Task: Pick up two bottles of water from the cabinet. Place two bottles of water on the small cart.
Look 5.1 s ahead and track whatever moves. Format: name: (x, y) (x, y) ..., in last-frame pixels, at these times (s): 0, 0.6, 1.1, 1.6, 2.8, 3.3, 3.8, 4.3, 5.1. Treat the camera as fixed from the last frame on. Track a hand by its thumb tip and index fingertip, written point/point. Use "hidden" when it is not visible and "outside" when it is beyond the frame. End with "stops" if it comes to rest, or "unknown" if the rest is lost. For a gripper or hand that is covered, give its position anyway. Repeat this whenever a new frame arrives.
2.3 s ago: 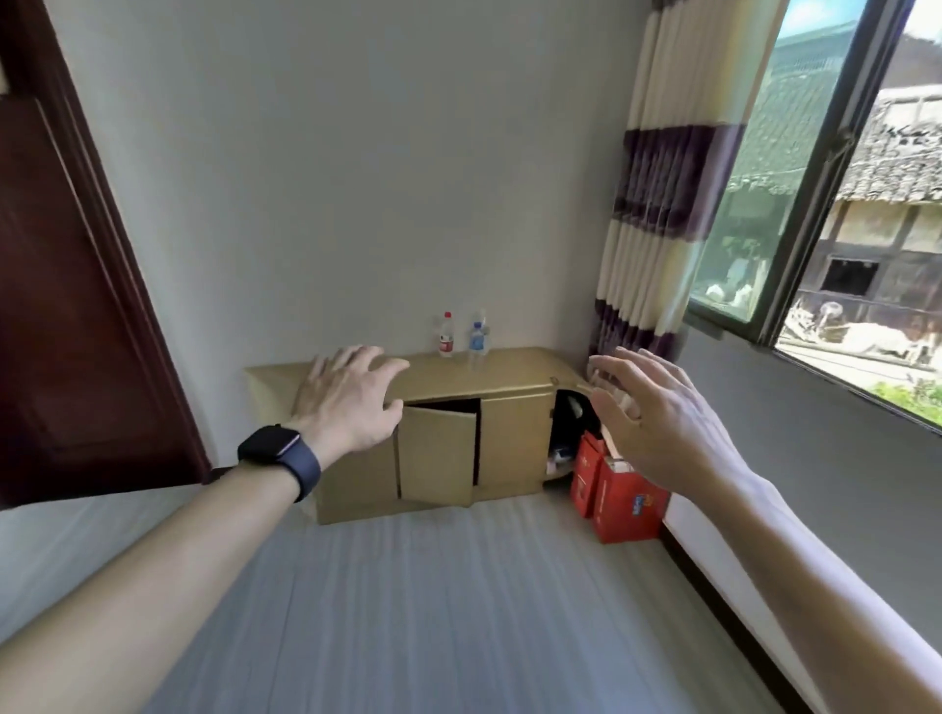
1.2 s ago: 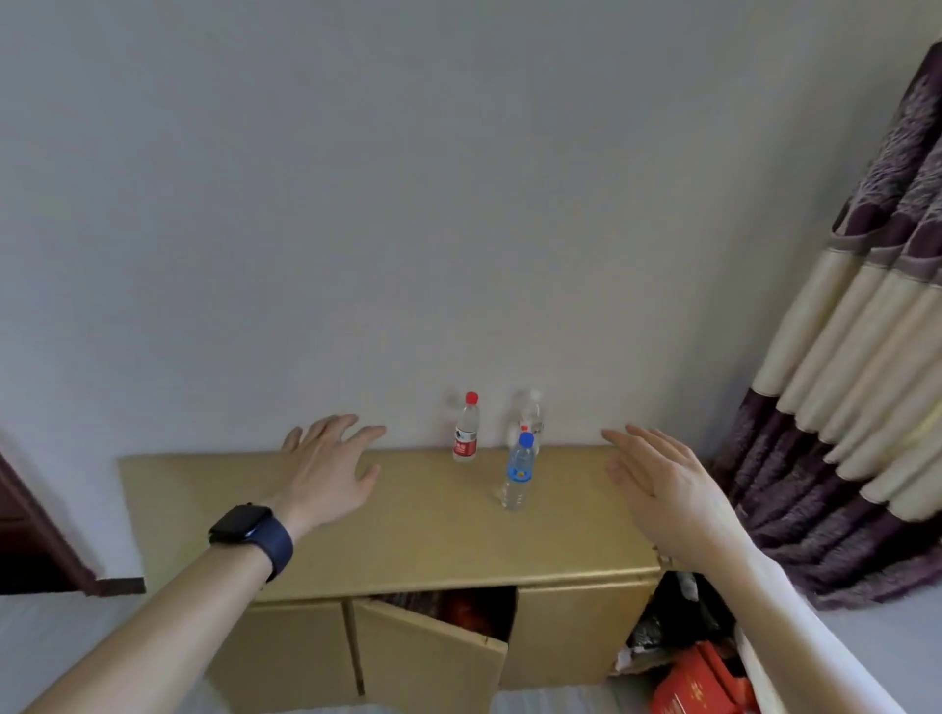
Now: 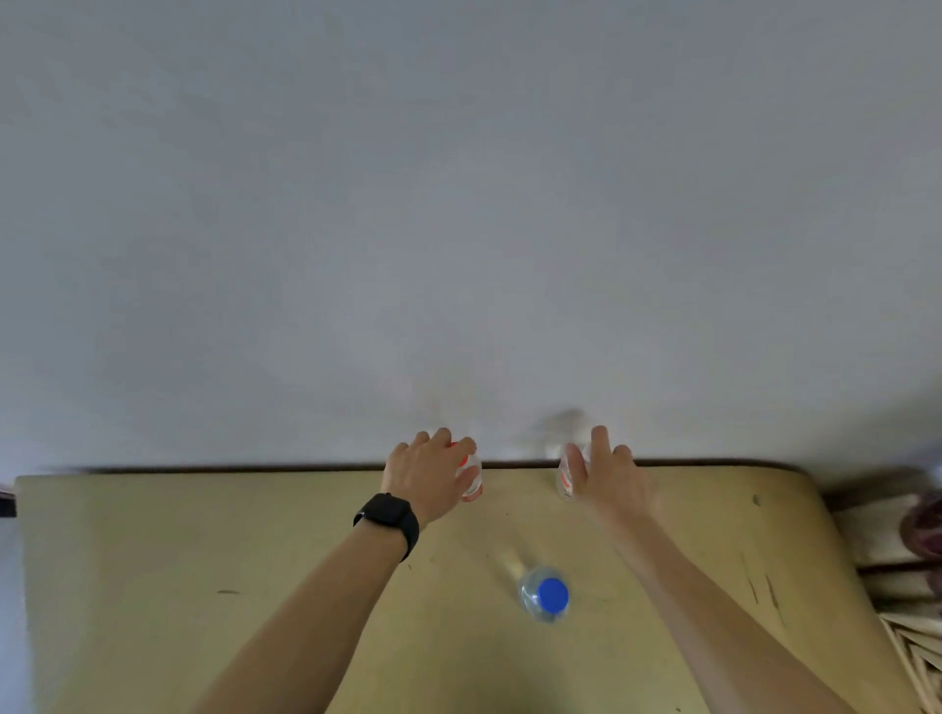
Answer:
red-capped water bottle: (469, 478) (457, 491) (395, 586) outside hidden hidden hidden hidden hidden
white-capped water bottle: (571, 471) (610, 567) outside outside hidden hidden hidden hidden hidden
left hand: (470, 460)/(469, 443) (450, 503)/(446, 492) (353, 612)/(358, 599) outside unknown
right hand: (576, 445)/(591, 450) (616, 595)/(644, 614) outside unknown

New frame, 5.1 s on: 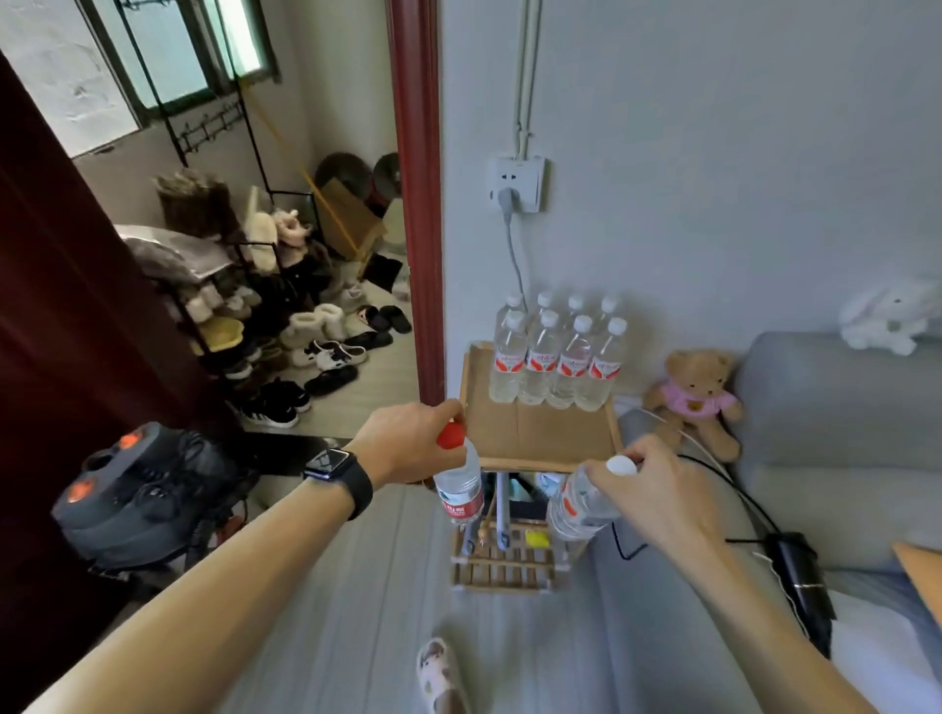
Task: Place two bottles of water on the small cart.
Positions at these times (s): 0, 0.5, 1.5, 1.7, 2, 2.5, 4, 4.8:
red-capped water bottle: (459, 478) (490, 357) (519, 333) (518, 333) (520, 330) (521, 338) (526, 336) (534, 334)
white-capped water bottle: (586, 501) (524, 349) (546, 340) (548, 342) (552, 340) (560, 343) stops
left hand: (461, 443)/(457, 428) (505, 364)/(506, 354) (509, 348)/(507, 334) (511, 351)/(502, 339) (515, 337)/(511, 325) (517, 346)/(509, 335) (531, 362)/(524, 338) (534, 356)/(523, 335)
right hand: (590, 461)/(623, 464) (533, 345)/(552, 350) (537, 346)/(546, 343) (538, 351)/(543, 346) (538, 344)/(555, 345) (545, 346)/(560, 346) (551, 348)/(553, 341) (552, 344)/(556, 337)

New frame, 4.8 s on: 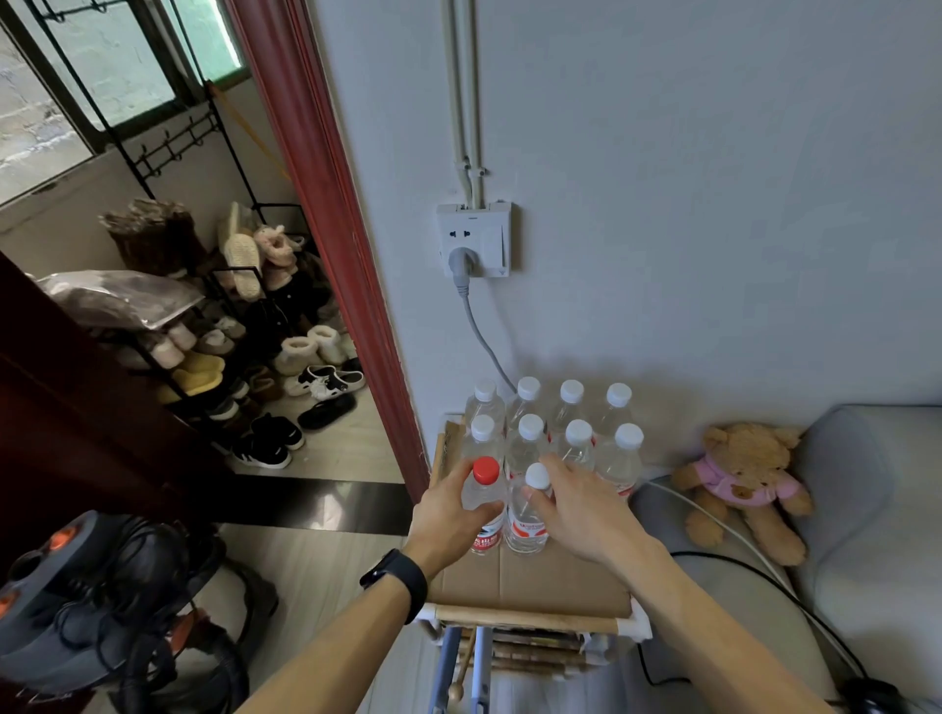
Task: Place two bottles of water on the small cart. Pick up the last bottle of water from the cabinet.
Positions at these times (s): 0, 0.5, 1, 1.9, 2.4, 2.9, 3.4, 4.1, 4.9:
left hand: (502, 497)/(489, 458) (496, 497)/(484, 462) (498, 510)/(486, 463) outside/(177, 693) unknown
right hand: (529, 482)/(537, 460) (523, 484)/(532, 474) (520, 484)/(533, 486) (277, 659)/(275, 633) unknown

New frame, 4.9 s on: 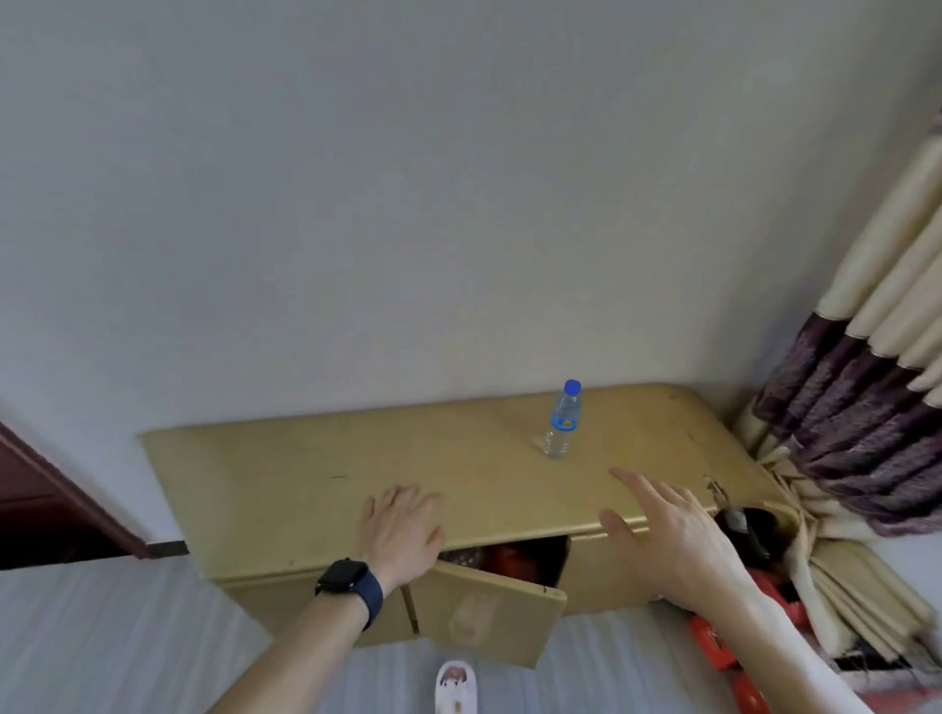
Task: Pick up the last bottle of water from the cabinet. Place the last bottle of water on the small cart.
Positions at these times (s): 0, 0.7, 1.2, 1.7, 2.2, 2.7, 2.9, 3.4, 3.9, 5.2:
blue-capped water bottle: (562, 420) (555, 409) (555, 419) (696, 643) hidden hidden hidden hidden hidden hidden
left hand: (444, 521)/(443, 486) (485, 498)/(471, 458) (481, 506)/(473, 459) (585, 566)/(580, 559) unknown
right hand: (604, 508)/(614, 460) (551, 384)/(562, 384) (548, 400)/(554, 394) (702, 611)/(729, 621) unknown

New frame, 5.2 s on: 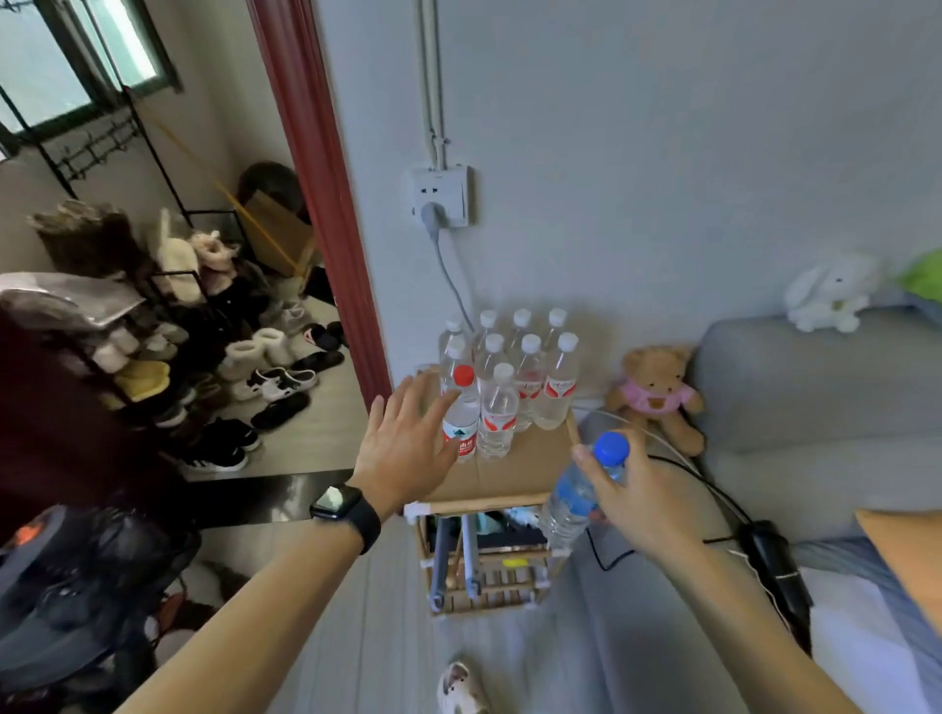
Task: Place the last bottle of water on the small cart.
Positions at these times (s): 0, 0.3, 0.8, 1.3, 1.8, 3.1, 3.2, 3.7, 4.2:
blue-capped water bottle: (580, 493) (556, 411) (538, 395) stops
left hand: (457, 439)/(453, 388) (510, 370)/(495, 333) (512, 370)/(498, 332) (514, 367)/(501, 333) (515, 369)/(502, 332) (509, 369)/(503, 332) (510, 368)/(504, 330) (539, 353)/(519, 320) (543, 354)/(530, 323)
right hand: (573, 445)/(597, 456) (552, 384)/(566, 392) (526, 382)/(538, 378) (539, 379)/(537, 369) (542, 380)/(543, 371) (536, 379)/(540, 371) (536, 374)/(545, 369) (537, 381)/(541, 370) (545, 394)/(538, 365)

